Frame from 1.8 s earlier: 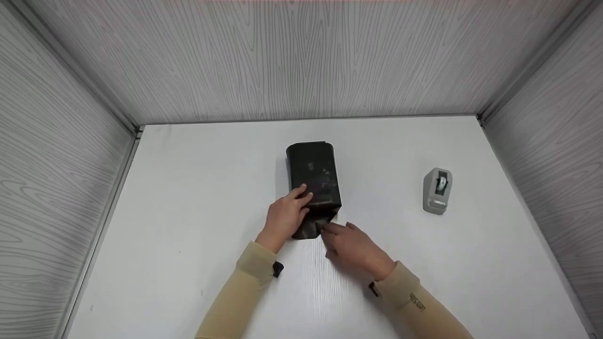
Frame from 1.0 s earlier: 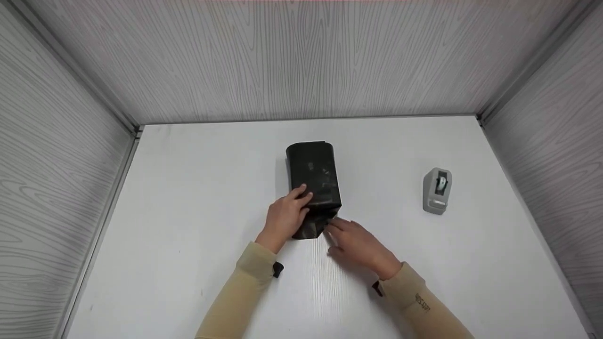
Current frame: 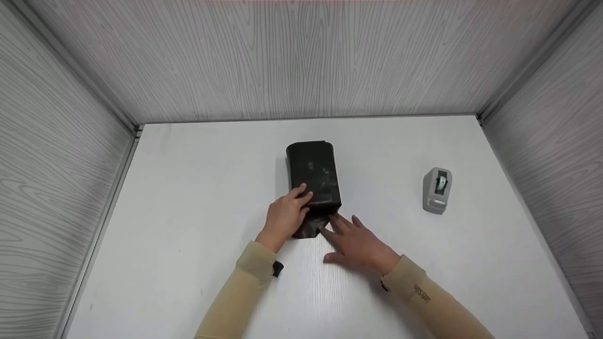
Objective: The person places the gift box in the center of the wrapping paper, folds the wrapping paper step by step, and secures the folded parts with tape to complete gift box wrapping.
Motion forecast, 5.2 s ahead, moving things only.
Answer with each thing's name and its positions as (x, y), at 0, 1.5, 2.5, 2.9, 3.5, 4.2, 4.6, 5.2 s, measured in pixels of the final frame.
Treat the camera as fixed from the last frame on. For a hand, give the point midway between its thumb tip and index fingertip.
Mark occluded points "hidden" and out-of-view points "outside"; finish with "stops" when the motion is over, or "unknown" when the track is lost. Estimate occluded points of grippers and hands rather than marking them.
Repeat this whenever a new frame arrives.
left hand: (307, 195) (307, 195) (305, 194) (305, 196) (289, 204) stops
right hand: (317, 237) (328, 195) (324, 194) stops

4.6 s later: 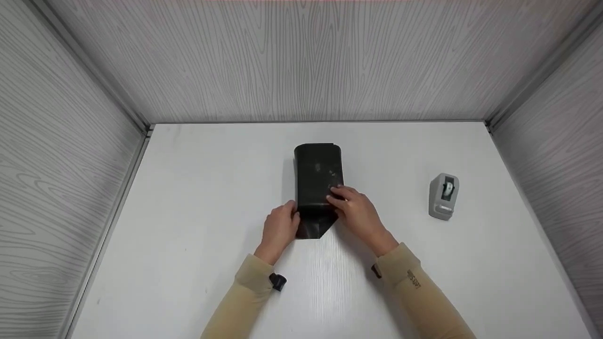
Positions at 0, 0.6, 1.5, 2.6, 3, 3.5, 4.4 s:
left hand: (294, 209) (295, 209) (295, 217) (294, 217) (294, 223) (299, 221) (303, 223)

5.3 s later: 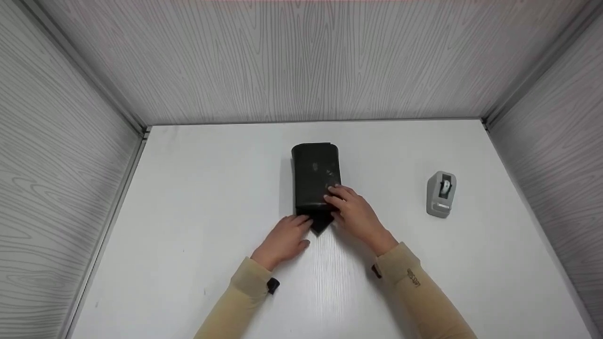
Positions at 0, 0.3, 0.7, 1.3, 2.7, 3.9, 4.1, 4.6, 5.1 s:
left hand: (306, 226) (307, 230) (308, 230) (307, 227) (309, 238) (318, 249) (318, 251) (311, 235) (312, 246)

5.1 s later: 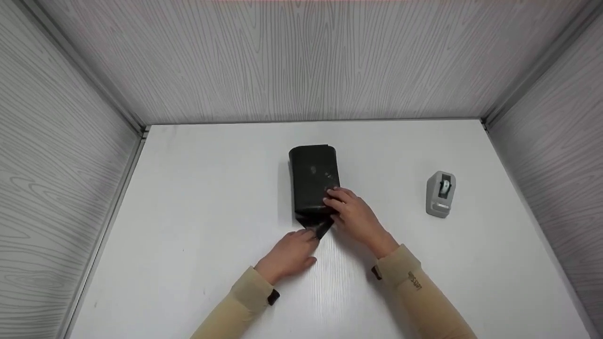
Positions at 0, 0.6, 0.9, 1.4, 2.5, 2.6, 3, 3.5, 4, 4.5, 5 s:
left hand: (312, 246) (314, 243) (316, 235) (315, 229) (314, 217) (314, 215) (315, 210) (308, 204) (304, 199) (308, 199) (304, 202)

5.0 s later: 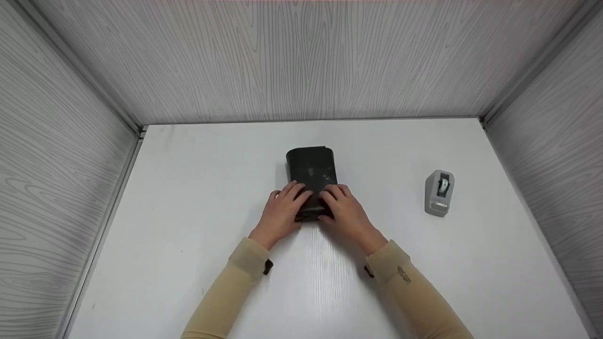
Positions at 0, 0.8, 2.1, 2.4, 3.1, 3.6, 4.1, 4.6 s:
right hand: (316, 201) (315, 200) (316, 201) (317, 201) (367, 191) (439, 188) (441, 197) (440, 196)

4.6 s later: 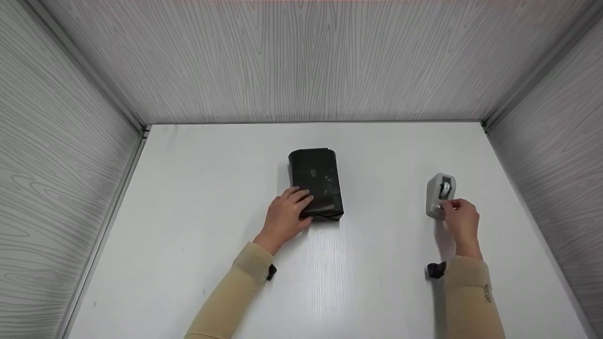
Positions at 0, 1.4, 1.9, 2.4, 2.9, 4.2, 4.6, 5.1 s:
piece of clear tape: (442, 202) (442, 208) (442, 211) (442, 213) (443, 215) (424, 217) (367, 222) (324, 216)
right hand: (442, 199) (443, 204) (441, 209) (440, 212) (440, 214) (422, 217) (362, 222) (320, 216)

